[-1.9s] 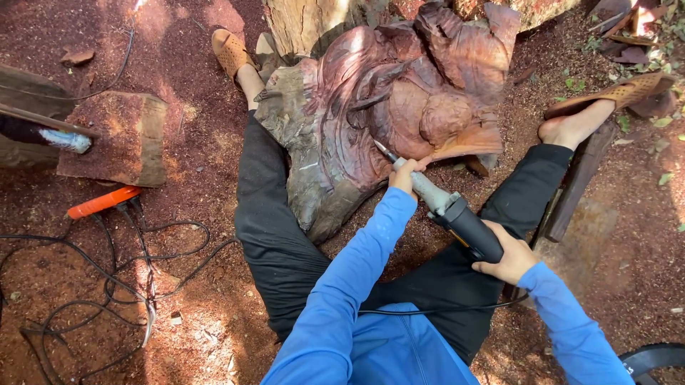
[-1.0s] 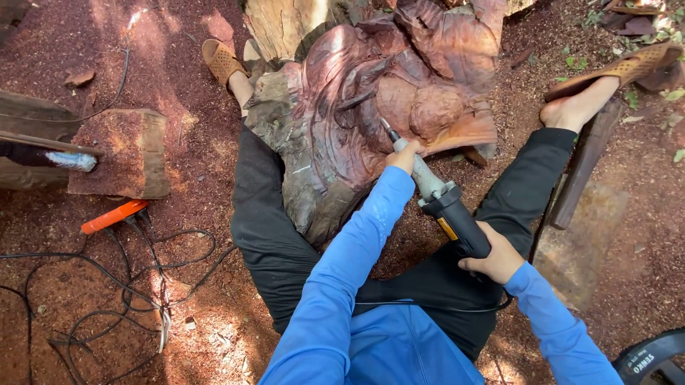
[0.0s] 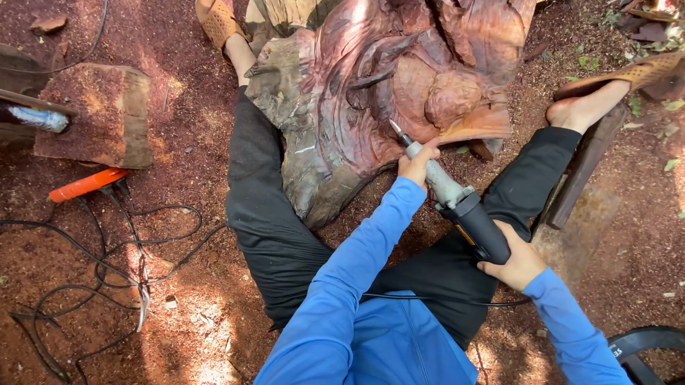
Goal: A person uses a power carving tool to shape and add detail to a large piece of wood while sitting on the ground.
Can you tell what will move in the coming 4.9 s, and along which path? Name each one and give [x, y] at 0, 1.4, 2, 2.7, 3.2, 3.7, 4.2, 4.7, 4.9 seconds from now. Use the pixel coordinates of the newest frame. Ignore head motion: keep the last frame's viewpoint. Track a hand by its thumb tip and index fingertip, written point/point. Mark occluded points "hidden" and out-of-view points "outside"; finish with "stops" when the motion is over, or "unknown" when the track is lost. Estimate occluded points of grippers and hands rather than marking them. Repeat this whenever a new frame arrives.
black and gray power carving tool: [458, 201] [512, 253] [507, 182] [455, 235] [433, 229] [427, 227] [430, 227] stops
large carved reddish wood piece: [383, 81] [375, 92] [373, 106] [365, 109] stops
left hand: [442, 145]/[437, 142] [244, 241]/[275, 216] [229, 230]/[252, 212] [420, 160]/[426, 158] [400, 166]/[413, 158] [396, 169]/[411, 163] [401, 169]/[404, 169] [406, 171]/[423, 159] [408, 170]/[418, 164]
right hand: [475, 261]/[488, 217] [548, 283]/[512, 268] [491, 292]/[469, 216] [495, 323]/[483, 272] [472, 316]/[469, 241] [463, 310]/[460, 238] [462, 309]/[461, 238] [458, 315]/[461, 241] [458, 316]/[462, 242]

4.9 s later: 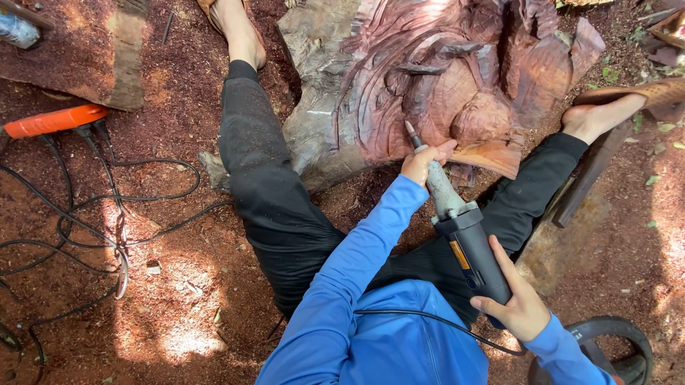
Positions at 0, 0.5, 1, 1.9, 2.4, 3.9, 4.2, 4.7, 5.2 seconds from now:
black and gray power carving tool: [458, 219] [461, 220] [470, 215] [470, 214] [470, 214] [468, 213] [467, 212] [477, 211] [474, 212]
left hand: [437, 156]/[447, 151] [447, 151]/[453, 142] [456, 152]/[449, 157] [458, 151]/[440, 152] [445, 152]/[448, 153] [440, 155]/[442, 150] [438, 158]/[437, 158] [455, 150]/[450, 153] [449, 157]/[446, 153]
right hand: [477, 306]/[490, 238] [476, 308]/[493, 240] [484, 292]/[500, 233] [484, 286]/[502, 227] [497, 291]/[504, 227] [495, 287]/[501, 225] [498, 284]/[500, 224] [498, 286]/[508, 225] [503, 287]/[507, 227]

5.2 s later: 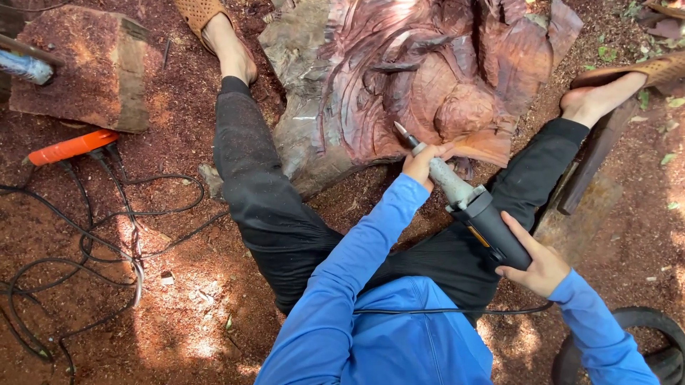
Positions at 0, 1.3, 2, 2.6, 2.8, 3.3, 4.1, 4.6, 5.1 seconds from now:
black and gray power carving tool: [470, 202] [471, 202] [470, 204] [470, 203] [468, 202] [467, 204] [471, 203] [458, 205] [451, 204]
left hand: [439, 149]/[437, 146] [441, 147]/[441, 144] [440, 151]/[438, 145] [436, 150]/[441, 147] [434, 153]/[446, 143] [432, 154]/[447, 143] [437, 150]/[439, 145] [427, 151]/[430, 147] [426, 146]/[420, 145]
right hand: [505, 275]/[505, 214] [506, 276]/[506, 214] [506, 276]/[506, 214] [511, 272]/[507, 212] [512, 273]/[505, 213] [511, 274]/[504, 213] [508, 277]/[506, 213] [491, 277]/[492, 216] [475, 275]/[481, 212]

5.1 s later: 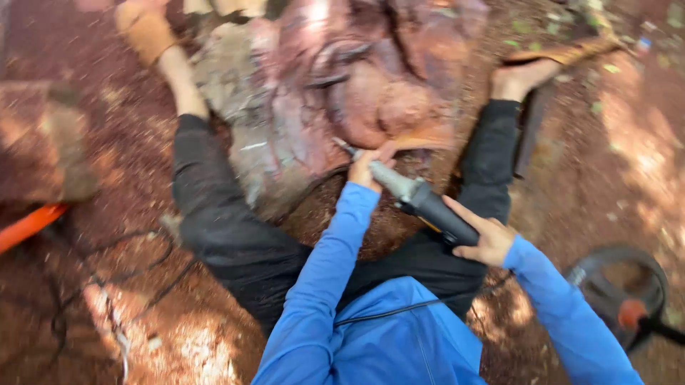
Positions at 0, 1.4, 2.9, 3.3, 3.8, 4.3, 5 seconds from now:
black and gray power carving tool: [416, 195] [423, 185] [416, 195] [413, 198] [401, 211] [388, 220] [384, 224]
left hand: [382, 145]/[378, 144] [396, 128]/[399, 128] [391, 127]/[400, 126] [393, 129]/[395, 130] [386, 137]/[389, 136] [383, 141]/[387, 147] [381, 146]/[387, 150]
right hand: [452, 259]/[445, 197] [451, 261]/[457, 196] [455, 265]/[449, 201] [450, 268]/[445, 205] [425, 284]/[431, 218] [396, 295]/[415, 229] [388, 302]/[412, 235]

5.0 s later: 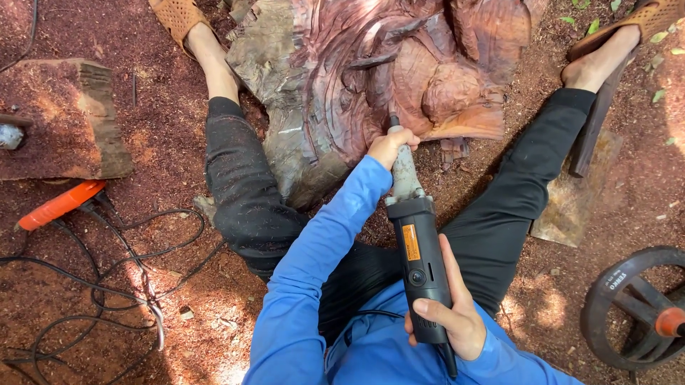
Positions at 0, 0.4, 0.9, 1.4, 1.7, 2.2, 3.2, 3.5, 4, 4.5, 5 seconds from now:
black and gray power carving tool: [413, 221] [412, 223] [411, 225] [472, 189] [465, 183] [469, 181] [482, 184] [471, 183] [476, 181] [479, 192] [461, 175]
left hand: [409, 137]/[415, 141] [408, 138]/[412, 144] [406, 141]/[411, 137] [420, 136]/[431, 122] [417, 137]/[420, 135] [419, 133]/[426, 129] [443, 124]/[438, 128] [426, 138]/[428, 131] [433, 128]/[436, 128] [454, 124]/[454, 125] [449, 100]/[443, 109]
right hand: [420, 306]/[444, 235] [420, 308]/[442, 236] [420, 311]/[441, 238] [534, 265]/[514, 199] [525, 257]/[506, 190] [528, 258]/[510, 188] [532, 258]/[523, 194] [523, 249]/[510, 191] [521, 246]/[513, 189] [514, 274]/[514, 206] [489, 254]/[499, 190]

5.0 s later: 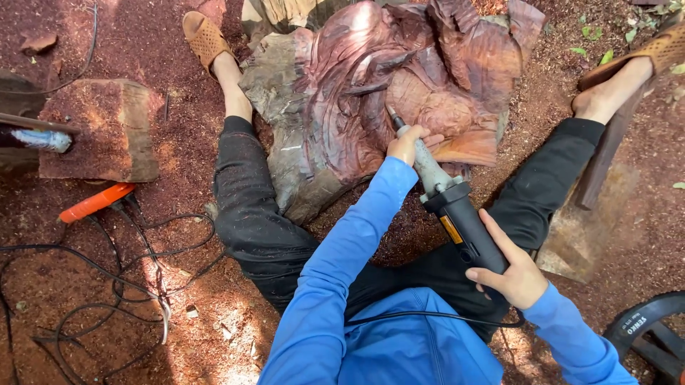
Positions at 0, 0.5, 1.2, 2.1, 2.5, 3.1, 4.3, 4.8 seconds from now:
black and gray power carving tool: [447, 197] [449, 202] [446, 209] [423, 228] [413, 230] [409, 235] [416, 234] [418, 233]
left hand: [438, 126]/[435, 133] [431, 132]/[431, 139] [424, 139]/[428, 145] [422, 153]/[414, 162] [418, 156]/[421, 160] [413, 159]/[417, 162] stops
right hand: [468, 275]/[482, 213] [474, 278]/[485, 215] [478, 290]/[478, 218] [422, 311]/[447, 245] [403, 310]/[436, 249] [398, 312]/[432, 251] [411, 315]/[439, 249] [417, 315]/[442, 247]

